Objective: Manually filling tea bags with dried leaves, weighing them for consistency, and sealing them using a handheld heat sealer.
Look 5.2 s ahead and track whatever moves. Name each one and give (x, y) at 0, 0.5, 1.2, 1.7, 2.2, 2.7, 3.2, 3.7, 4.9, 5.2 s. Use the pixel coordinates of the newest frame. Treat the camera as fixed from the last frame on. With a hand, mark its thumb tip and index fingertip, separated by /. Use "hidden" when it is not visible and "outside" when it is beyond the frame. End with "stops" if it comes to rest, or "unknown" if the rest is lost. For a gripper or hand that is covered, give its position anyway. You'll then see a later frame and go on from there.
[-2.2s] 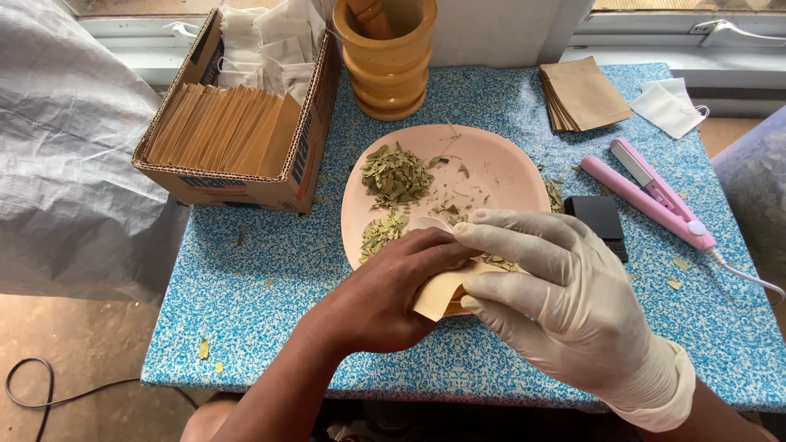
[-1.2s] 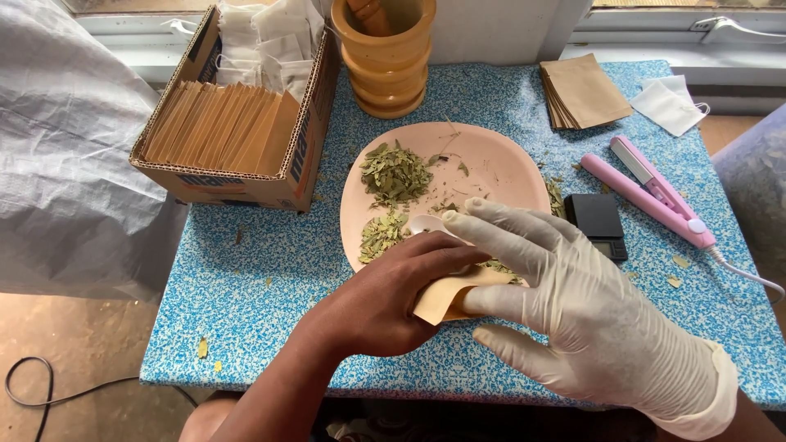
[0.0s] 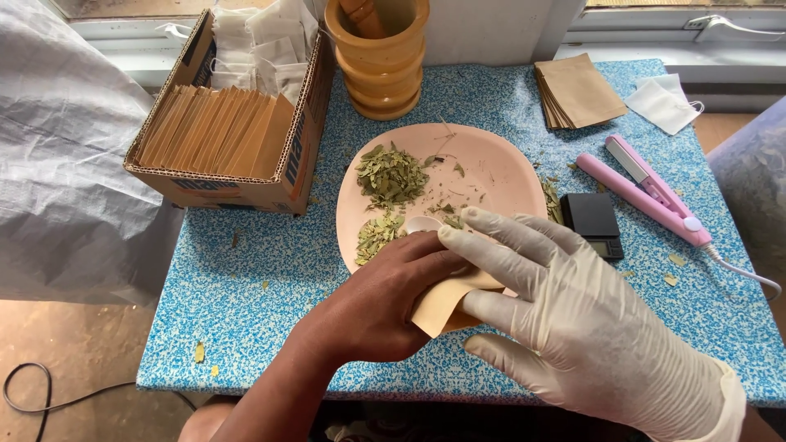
brown paper pouch: (445, 302) (444, 302) (442, 241) (446, 242) (445, 260) (442, 260) (442, 257) (450, 248) (458, 238) (458, 238)
pink handheld heat sealer: (646, 195) (646, 195) (646, 195) (646, 195) (646, 195) (646, 195) (646, 195) (646, 195) (657, 187) (671, 166)
left hand: (457, 315)/(493, 267) (448, 316)/(485, 262) (435, 270)/(425, 184) (430, 246)/(427, 216) (433, 243)/(432, 246) (431, 231)/(435, 226) (426, 228)/(434, 226) (432, 233)/(438, 229) (449, 221)/(451, 214) (448, 220)/(448, 210)
right hand: (466, 344)/(452, 311) (469, 333)/(446, 304) (462, 254)/(455, 202) (485, 235)/(481, 196) (476, 241)/(480, 192) (472, 243)/(478, 193) (469, 244)/(476, 196) (476, 237)/(484, 193) (624, 213)/(645, 191) (644, 194)/(663, 146)

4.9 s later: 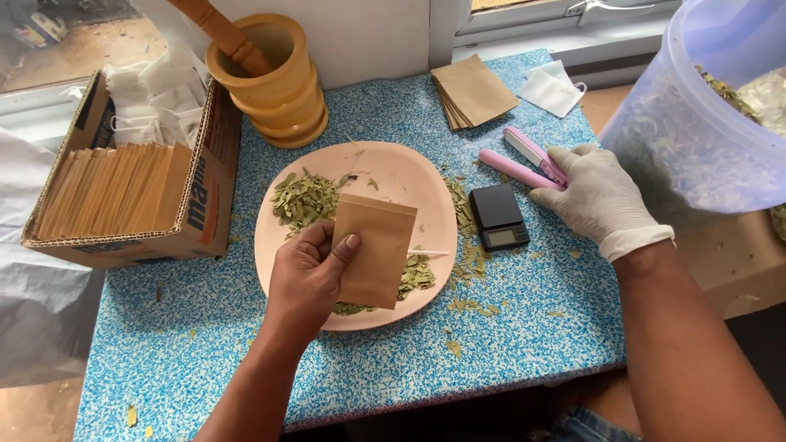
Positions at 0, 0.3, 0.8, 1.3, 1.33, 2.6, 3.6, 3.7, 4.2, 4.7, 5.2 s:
brown paper pouch: (370, 252) (370, 252) (368, 268) (368, 276) (368, 276) (370, 279) (370, 260) (377, 241) (417, 187) stops
pink handheld heat sealer: (544, 169) (538, 151) (420, 237) (405, 243) (406, 244) (405, 243) (401, 234) (413, 220) (466, 171) (473, 166) (471, 165)
left hand: (356, 237)/(362, 229) (353, 237)/(359, 226) (355, 255)/(361, 243) (353, 260)/(358, 234) (353, 260)/(357, 233) (351, 264)/(354, 224) (351, 263)/(347, 227) (337, 258)/(335, 220) (291, 252)/(292, 228) (294, 253)/(297, 229) (298, 255)/(300, 229)
right hand: (531, 197)/(547, 172) (532, 178)/(543, 132) (421, 262)/(419, 199) (409, 267)/(414, 218) (409, 267)/(414, 217) (409, 267)/(416, 218) (408, 257)/(415, 210) (422, 246)/(428, 196) (465, 184)/(470, 152) (472, 178)/(480, 147) (470, 178)/(476, 148)

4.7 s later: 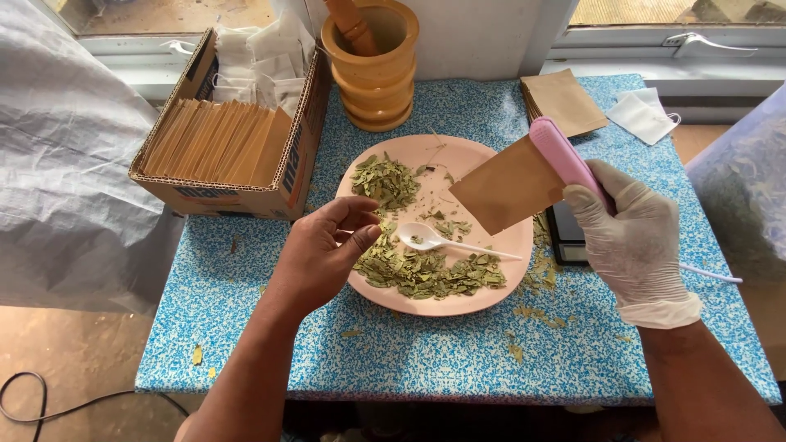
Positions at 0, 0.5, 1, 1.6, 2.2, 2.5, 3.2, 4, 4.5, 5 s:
brown paper pouch: (508, 184) (507, 184) (504, 184) (501, 188) (499, 189) (499, 189) (499, 187) (496, 190) (494, 193) (490, 194)
pink handheld heat sealer: (577, 174) (576, 173) (572, 175) (568, 178) (565, 178) (564, 181) (565, 180) (562, 186) (557, 186) (554, 188)
right hand: (568, 187)/(576, 158) (567, 186)/(572, 158) (563, 187)/(567, 158) (559, 190)/(562, 161) (556, 193)/(562, 160) (555, 192)/(561, 162) (554, 195)/(564, 161) (548, 195)/(566, 169) (546, 196)/(563, 171) (542, 197)/(557, 170)

